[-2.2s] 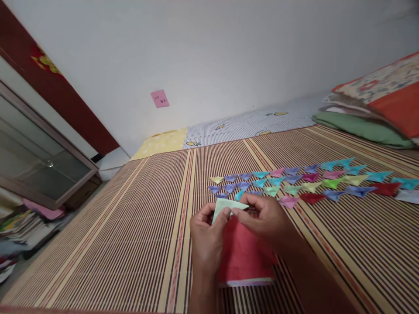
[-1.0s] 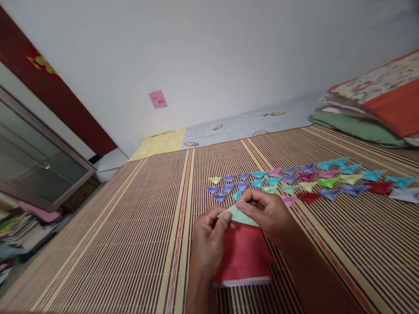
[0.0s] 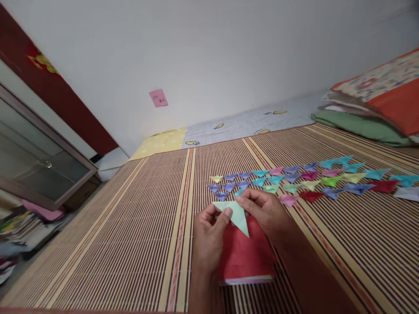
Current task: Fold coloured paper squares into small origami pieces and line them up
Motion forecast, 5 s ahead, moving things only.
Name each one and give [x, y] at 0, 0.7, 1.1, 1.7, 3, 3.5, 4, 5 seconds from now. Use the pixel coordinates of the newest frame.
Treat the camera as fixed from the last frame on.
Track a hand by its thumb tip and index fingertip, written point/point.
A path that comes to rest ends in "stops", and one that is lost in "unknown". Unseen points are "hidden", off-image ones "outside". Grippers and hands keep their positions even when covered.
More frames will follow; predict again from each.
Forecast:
light green origami paper: [235, 214] [241, 217] [249, 231] [240, 208] [227, 203] [232, 205] [232, 199] [241, 205]
left hand: [234, 207]/[234, 214] [245, 216]/[244, 218] unknown
right hand: [234, 196]/[241, 209] [242, 196]/[240, 201] [236, 208]/[240, 219] [240, 192]/[240, 203] [235, 201]/[231, 199] [234, 200]/[231, 193] [241, 200]/[234, 195] [236, 200]/[238, 197]

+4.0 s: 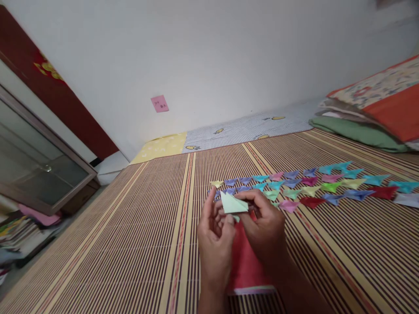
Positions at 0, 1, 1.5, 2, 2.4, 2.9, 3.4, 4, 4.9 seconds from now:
light green origami paper: [233, 205] [243, 212] [236, 221] [229, 219] [227, 216] [222, 212] [226, 218] [230, 216] [229, 221]
left hand: [232, 211]/[215, 187] [238, 218]/[223, 192] [232, 205]/[236, 206] [222, 205]/[226, 206] [220, 205]/[223, 205] [230, 206]/[232, 214] [238, 212]/[240, 211] [225, 208]/[231, 210] [234, 213]/[236, 223]
right hand: [242, 206]/[235, 201] [238, 206]/[240, 203] [229, 207]/[226, 205] [231, 207]/[225, 205] [229, 204]/[229, 210] [230, 205]/[229, 210] [229, 207]/[226, 213] [234, 205]/[235, 208] [232, 208]/[230, 218]

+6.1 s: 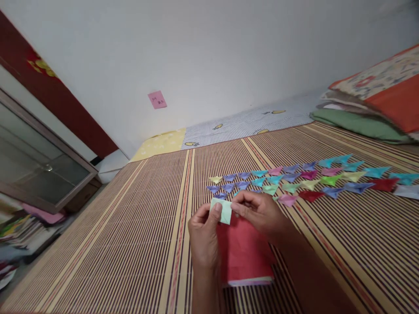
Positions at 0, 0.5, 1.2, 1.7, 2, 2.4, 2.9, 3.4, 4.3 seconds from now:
light green origami paper: [222, 210] [225, 210] [230, 214] [229, 212] [239, 221] [242, 208] [244, 206] [240, 204] [240, 209]
left hand: [221, 203]/[222, 208] [225, 203]/[223, 216] [221, 197]/[222, 218] [222, 200]/[223, 214] [234, 207]/[233, 222] [230, 202]/[229, 200] [242, 215]/[241, 203] [234, 206]/[235, 203] [236, 205]/[235, 210]
right hand: [231, 204]/[233, 212] [230, 205]/[237, 215] [232, 216]/[242, 230] [232, 216]/[242, 233] [235, 210]/[244, 216] [239, 204]/[243, 207] [244, 196]/[243, 199] [250, 205]/[245, 200] [238, 203]/[239, 208]

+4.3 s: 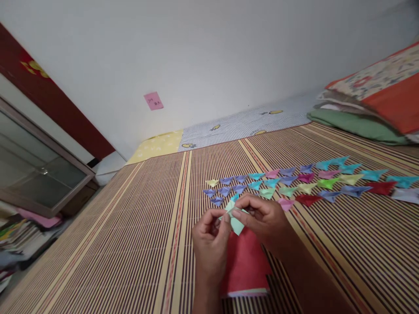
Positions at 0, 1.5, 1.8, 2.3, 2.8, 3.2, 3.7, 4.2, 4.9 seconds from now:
light green origami paper: [234, 217] [237, 219] [238, 221] [232, 216] [232, 215] [230, 220] [232, 227] [238, 219] [224, 218]
left hand: [230, 213]/[229, 218] [233, 213]/[233, 209] [233, 210]/[234, 213] [231, 211]/[231, 221] [227, 210]/[230, 209] [227, 212]/[230, 216] [230, 216]/[232, 228] [232, 213]/[236, 219] [227, 212]/[226, 221]
right hand: [233, 211]/[234, 216] [234, 206]/[234, 201] [234, 207]/[236, 211] [234, 207]/[233, 210] [235, 208]/[239, 219] [231, 215]/[234, 221] [229, 213]/[230, 219] [235, 203]/[238, 211] [232, 213]/[237, 225]

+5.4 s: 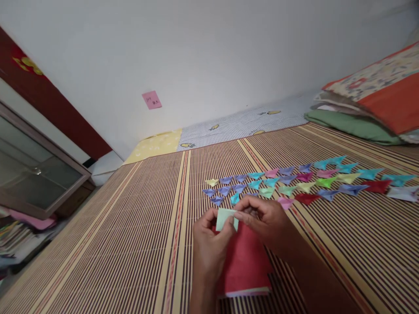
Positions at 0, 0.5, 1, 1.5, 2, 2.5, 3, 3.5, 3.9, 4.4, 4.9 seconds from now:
light green origami paper: [226, 219] [223, 207] [226, 212] [227, 208] [222, 215] [221, 212] [224, 212] stops
left hand: [234, 215]/[231, 226] [227, 209]/[229, 210] [226, 213]/[231, 209] [220, 210]/[217, 193] [220, 209]/[225, 213] [221, 208]/[218, 211] [223, 210]/[227, 210] [226, 211]/[231, 207] [228, 212]/[233, 209] [230, 210]/[234, 210] [225, 208]/[226, 210]
right hand: [234, 212]/[234, 217] [230, 213]/[234, 216] [236, 215]/[228, 207] [235, 210]/[230, 213] [233, 216]/[223, 222] [226, 216]/[222, 223] [229, 211]/[230, 221] [230, 210]/[233, 221] [232, 209]/[236, 216] [232, 207]/[235, 214] [236, 210]/[238, 215]

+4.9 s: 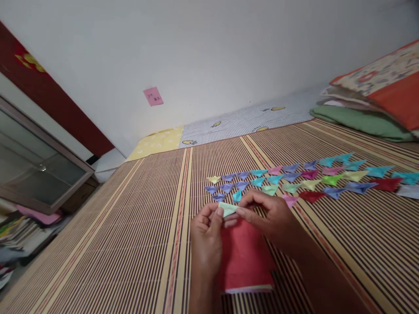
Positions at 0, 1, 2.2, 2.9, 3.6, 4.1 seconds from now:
light green origami paper: [228, 209] [231, 212] [230, 210] [223, 210] [239, 212] [239, 218]
left hand: [227, 205]/[228, 207] [229, 208]/[227, 200] [231, 205]/[238, 220] [228, 205]/[231, 218] [234, 209]/[237, 221] [231, 208]/[234, 224]
right hand: [239, 207]/[240, 212] [233, 208]/[234, 213] [234, 204]/[237, 213] [236, 211]/[239, 224] [241, 201]/[244, 209] [237, 206]/[241, 216]

